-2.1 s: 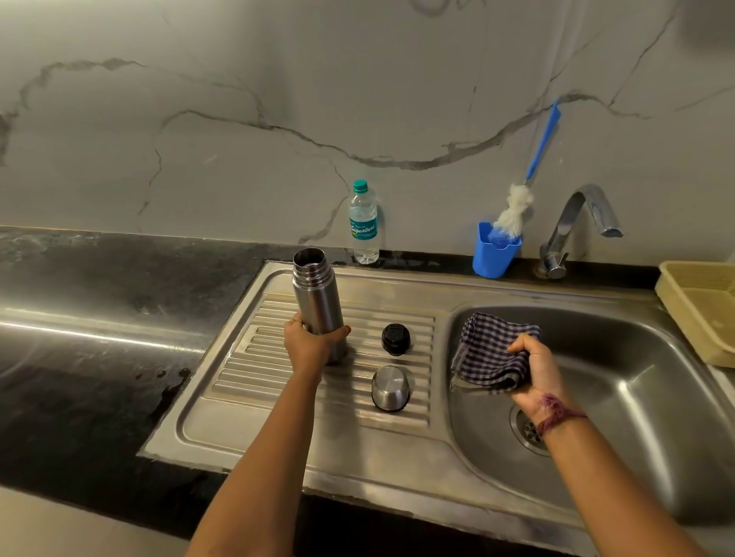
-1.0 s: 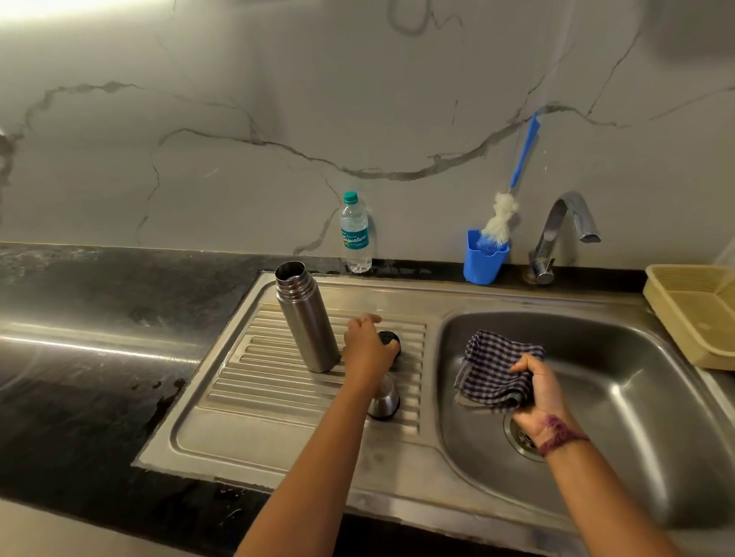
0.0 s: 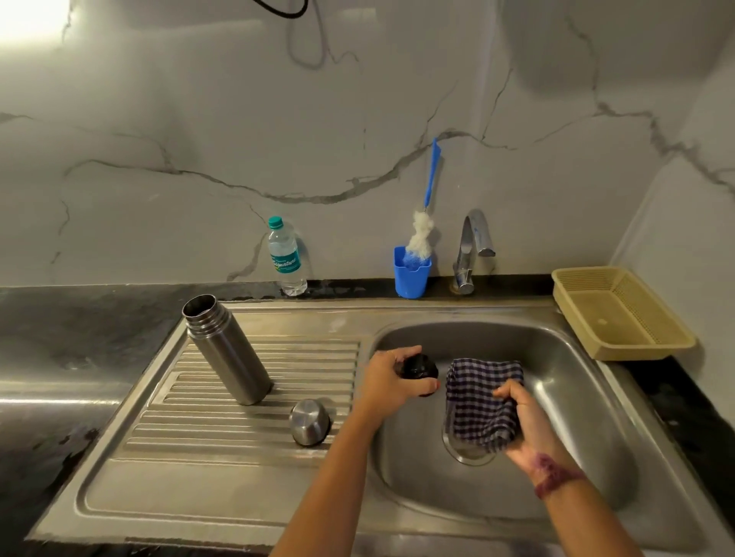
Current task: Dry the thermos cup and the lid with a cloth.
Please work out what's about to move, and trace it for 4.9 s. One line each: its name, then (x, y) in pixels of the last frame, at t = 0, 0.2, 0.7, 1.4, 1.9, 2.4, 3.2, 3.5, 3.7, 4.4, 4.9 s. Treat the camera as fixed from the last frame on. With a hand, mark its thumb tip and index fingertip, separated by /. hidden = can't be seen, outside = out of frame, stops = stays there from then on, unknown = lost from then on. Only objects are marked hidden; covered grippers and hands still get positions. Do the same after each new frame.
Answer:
black thermos stopper lid: (419, 371) (447, 373) (511, 365) (538, 364) (537, 361) (528, 354) (534, 358) (542, 352) (541, 352) (544, 354) (535, 349)
purple checkered cloth: (482, 401) (502, 394) (545, 366) (571, 358) (563, 356) (552, 353) (559, 352) (570, 349) (570, 348) (572, 355) (562, 345)
left hand: (439, 386)/(420, 346) (461, 383)/(439, 357) (510, 366)/(505, 346) (539, 367)/(525, 342) (533, 370)/(522, 346) (528, 365)/(521, 341) (534, 359)/(521, 340) (529, 354)/(524, 337) (528, 352)/(524, 336) (540, 354)/(526, 336) (515, 347)/(518, 335)
right hand: (490, 391)/(474, 382) (511, 383)/(490, 377) (539, 388)/(517, 345) (567, 375)/(541, 353) (557, 371)/(538, 351) (557, 381)/(548, 329) (560, 375)/(537, 347) (561, 362)/(542, 350) (568, 367)/(544, 336) (568, 357)/(559, 359) (559, 356)/(540, 340)

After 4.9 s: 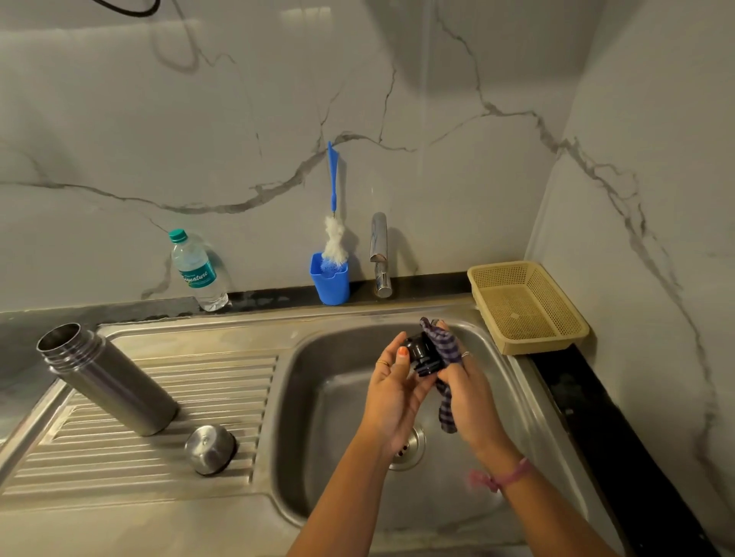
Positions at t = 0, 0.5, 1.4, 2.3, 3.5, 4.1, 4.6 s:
purple checkered cloth: (443, 350) (436, 347) (443, 345) (426, 351) (462, 377) (445, 345) (447, 348)
left hand: (406, 354)/(413, 341) (426, 356)/(419, 333) (413, 349)/(414, 340) (435, 370)/(426, 353) (422, 343)/(405, 327) (428, 346)/(439, 360) (425, 342)/(437, 350)
right hand: (440, 362)/(425, 346) (433, 362)/(414, 334) (438, 362)/(427, 348) (436, 374)/(413, 331) (472, 360)/(444, 338) (440, 363)/(442, 314) (444, 354)/(434, 312)

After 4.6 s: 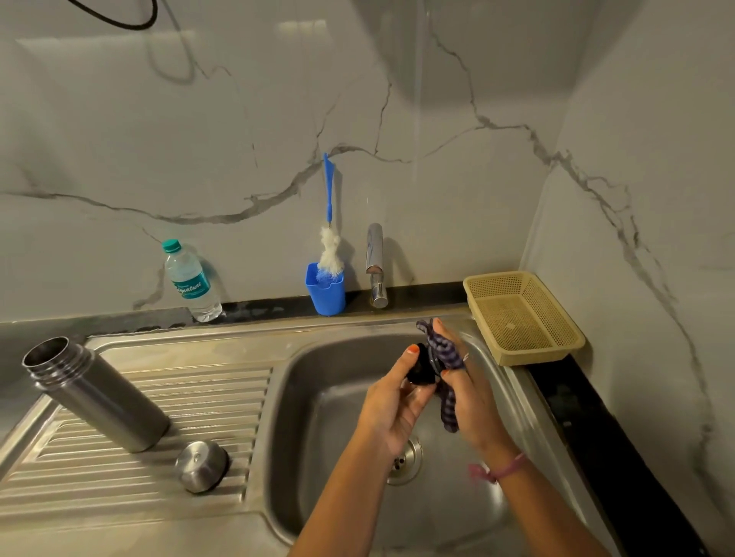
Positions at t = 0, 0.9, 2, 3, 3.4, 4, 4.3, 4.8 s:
black thermos stopper lid: (421, 364) (400, 369) (407, 366) (405, 363) (401, 365) (395, 367) (393, 361) (388, 364)
purple checkered cloth: (444, 361) (430, 374) (430, 376) (437, 386) (433, 386) (410, 379) (423, 385) (412, 378)
left hand: (422, 354)/(434, 363) (401, 342)/(410, 358) (409, 343)/(421, 360) (407, 360)/(410, 356) (400, 367)/(408, 358) (393, 349)/(397, 347) (395, 358)/(394, 348) (391, 349)/(396, 344)
right hand: (441, 367)/(431, 324) (438, 385)/(422, 352) (453, 382)/(428, 358) (435, 371)/(424, 352) (433, 371)/(422, 349) (414, 404)/(402, 369) (424, 379)/(413, 347) (418, 391)/(403, 356)

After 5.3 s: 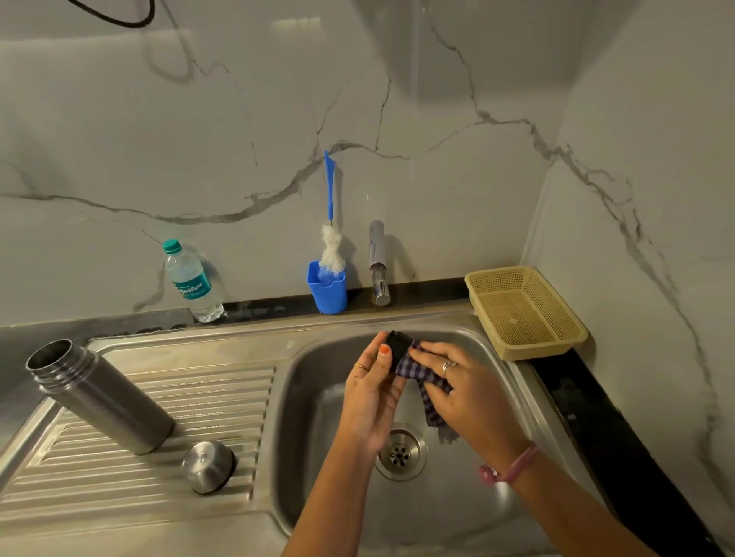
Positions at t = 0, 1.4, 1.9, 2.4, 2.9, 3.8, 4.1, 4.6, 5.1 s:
black thermos stopper lid: (397, 350) (383, 353) (364, 345) (353, 366) (330, 378) (222, 382) (216, 388) (223, 393) (222, 397)
purple checkered cloth: (424, 378) (413, 388) (387, 376) (365, 359) (333, 369) (328, 413) (318, 418) (316, 420) (323, 429)
left hand: (388, 351)/(391, 337) (388, 373)/(375, 337) (374, 354)/(357, 335) (364, 379)/(351, 346) (340, 386)/(327, 355) (234, 392)/(216, 372) (223, 400)/(209, 382) (230, 413)/(214, 394) (227, 413)/(208, 397)
right hand: (425, 383)/(411, 349) (422, 367)/(423, 380) (400, 372)/(400, 331) (380, 407)/(360, 362) (353, 393)/(328, 348) (341, 409)/(342, 374) (333, 413)/(333, 378) (330, 416)/(329, 381) (338, 424)/(337, 388)

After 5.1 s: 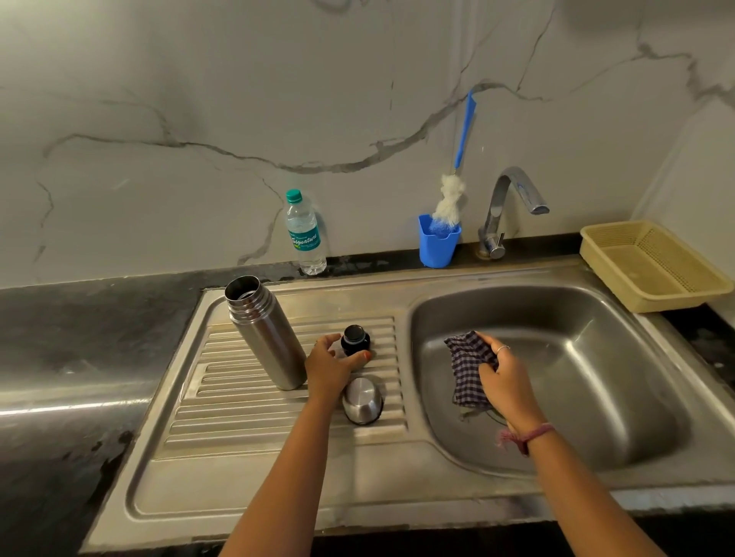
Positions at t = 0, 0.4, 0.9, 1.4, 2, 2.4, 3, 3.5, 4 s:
steel thermos cup: (362, 401) (362, 401) (378, 392) (457, 362) (536, 321) (568, 304) (592, 302) (582, 300) (610, 303)
purple checkered cloth: (470, 370) (468, 372) (481, 379) (516, 366) (570, 314) (596, 303) (621, 294) (595, 285) (625, 292)
left hand: (368, 355)/(341, 341) (386, 379)/(351, 358) (397, 411)/(375, 365) (477, 382)/(447, 332) (557, 325)/(529, 318) (573, 312)/(560, 304) (594, 305)/(583, 303) (596, 299)/(587, 299) (612, 306)/(602, 298)
right hand: (488, 365)/(479, 333) (486, 368)/(480, 338) (496, 376)/(491, 344) (533, 361)/(532, 334) (568, 325)/(561, 300) (596, 314)/(578, 289) (625, 307)/(598, 280) (609, 316)/(595, 276) (634, 300)/(603, 275)

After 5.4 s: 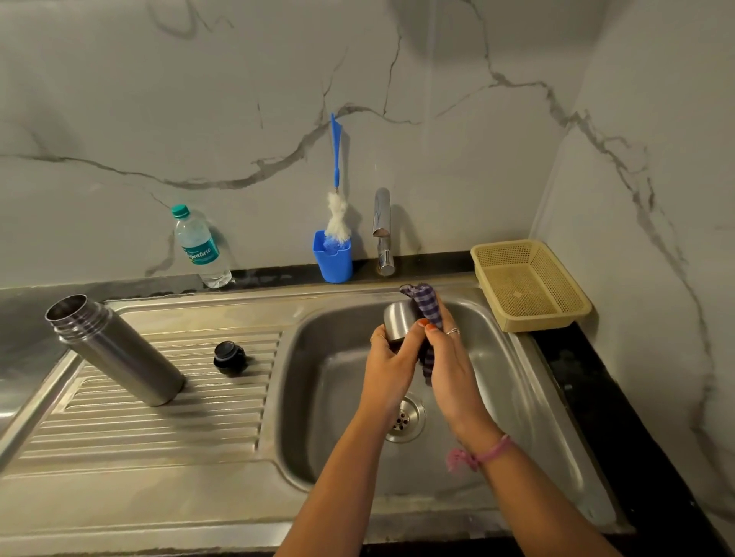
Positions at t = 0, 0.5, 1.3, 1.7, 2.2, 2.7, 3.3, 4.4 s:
steel thermos cup: (401, 320) (409, 319) (389, 317) (384, 318) (383, 318) (398, 330) (391, 334) (341, 334)
purple checkered cloth: (427, 312) (431, 310) (409, 306) (408, 311) (400, 307) (410, 307) (395, 304) (346, 305)
left hand: (427, 325)/(415, 326) (413, 329)/(404, 324) (402, 318)/(401, 322) (396, 320)/(381, 311) (380, 310)/(389, 316) (415, 337)/(404, 323) (382, 329)/(392, 336) (333, 329)/(350, 338)
right hand: (428, 329)/(421, 292) (433, 310)/(413, 305) (413, 316)/(403, 284) (411, 313)/(394, 292) (403, 327)/(404, 287) (426, 305)/(402, 314) (417, 309)/(391, 304) (361, 324)/(342, 304)

